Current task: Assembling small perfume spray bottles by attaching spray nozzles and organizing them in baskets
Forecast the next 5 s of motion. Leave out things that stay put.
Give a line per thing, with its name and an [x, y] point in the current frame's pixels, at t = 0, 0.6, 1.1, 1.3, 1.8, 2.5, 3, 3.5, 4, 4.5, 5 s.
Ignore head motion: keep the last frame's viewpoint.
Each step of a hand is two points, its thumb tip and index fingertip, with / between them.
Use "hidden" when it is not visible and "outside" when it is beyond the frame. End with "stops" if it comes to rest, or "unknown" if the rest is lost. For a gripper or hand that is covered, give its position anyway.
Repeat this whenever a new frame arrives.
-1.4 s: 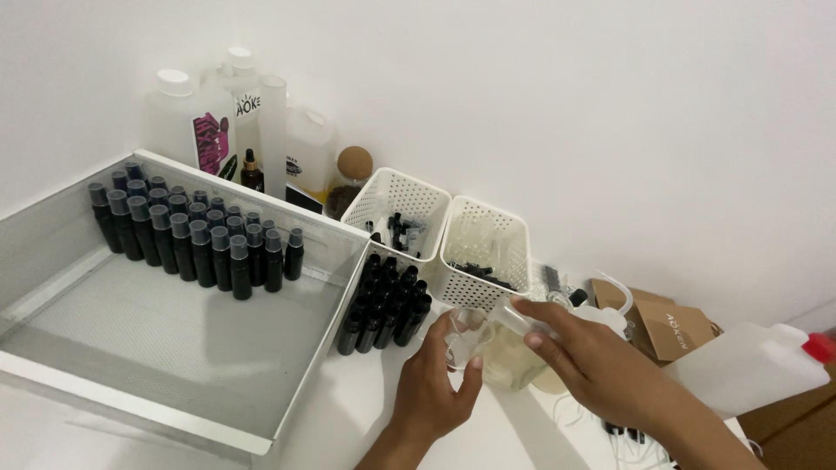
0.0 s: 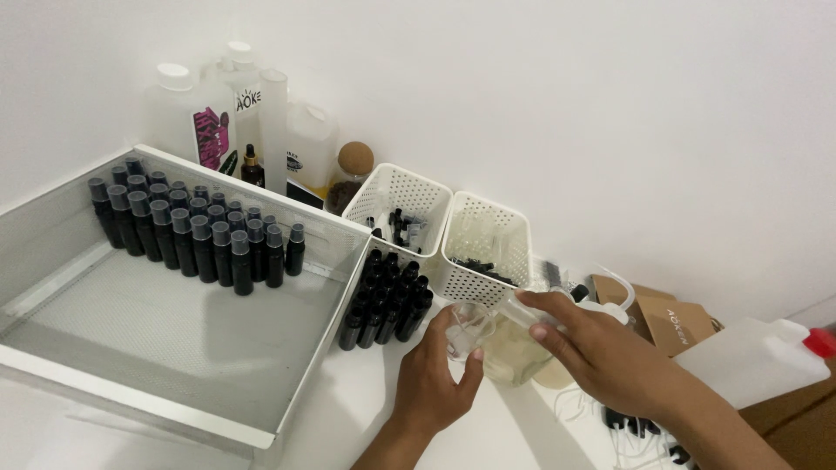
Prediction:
clear plastic graduated cylinder: [526, 316] [526, 314] [527, 310] [529, 310] [532, 309] [524, 310] [515, 319] [504, 323] [496, 328] [522, 314] [503, 313]
left hand: [477, 354]/[454, 307] [475, 355]/[456, 310] [474, 356]/[455, 309] [472, 357]/[453, 308] [472, 358]/[455, 309] [473, 357]/[456, 309] [474, 357]/[456, 309] [475, 360]/[459, 312] [476, 361]/[463, 314] [474, 368]/[463, 313] [461, 362]/[444, 312]
right hand: [537, 327]/[517, 299] [539, 326]/[519, 296] [541, 321]/[521, 294] [543, 320]/[523, 292] [545, 321]/[525, 289] [537, 324]/[520, 295] [527, 332]/[510, 304] [518, 336]/[503, 315] [511, 337]/[495, 320] [534, 330]/[520, 302] [510, 302]/[518, 287]

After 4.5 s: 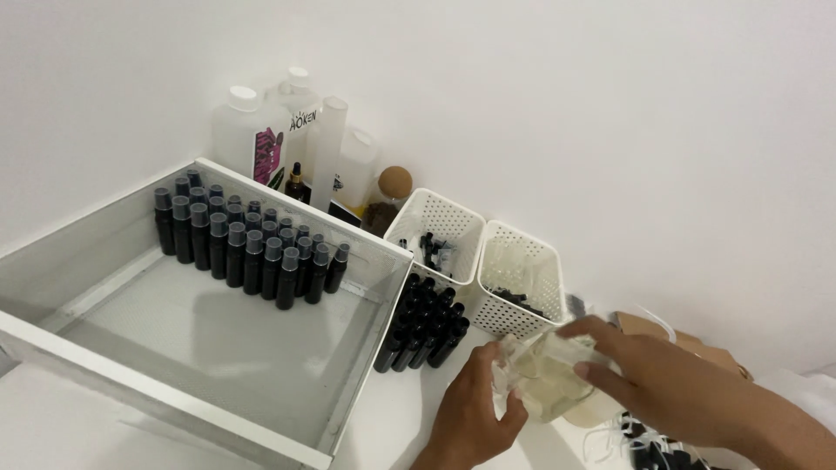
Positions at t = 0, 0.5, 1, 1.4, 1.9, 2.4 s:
clear plastic graduated cylinder: [564, 350] [544, 346] [532, 341] [525, 342] stops
small clear beaker: [511, 367] [496, 367] [498, 364] [530, 381] [590, 380] [575, 392]
left hand: [513, 400]/[502, 343] [502, 393]/[485, 341] [506, 390]/[486, 338] [528, 404]/[509, 352] [480, 337]/[476, 326] [369, 369]/[378, 331]
right hand: [581, 368]/[564, 338] [556, 338]/[562, 322] [536, 337]/[574, 298] [520, 396]/[536, 349] [577, 394]/[588, 349] [571, 412]/[573, 362]

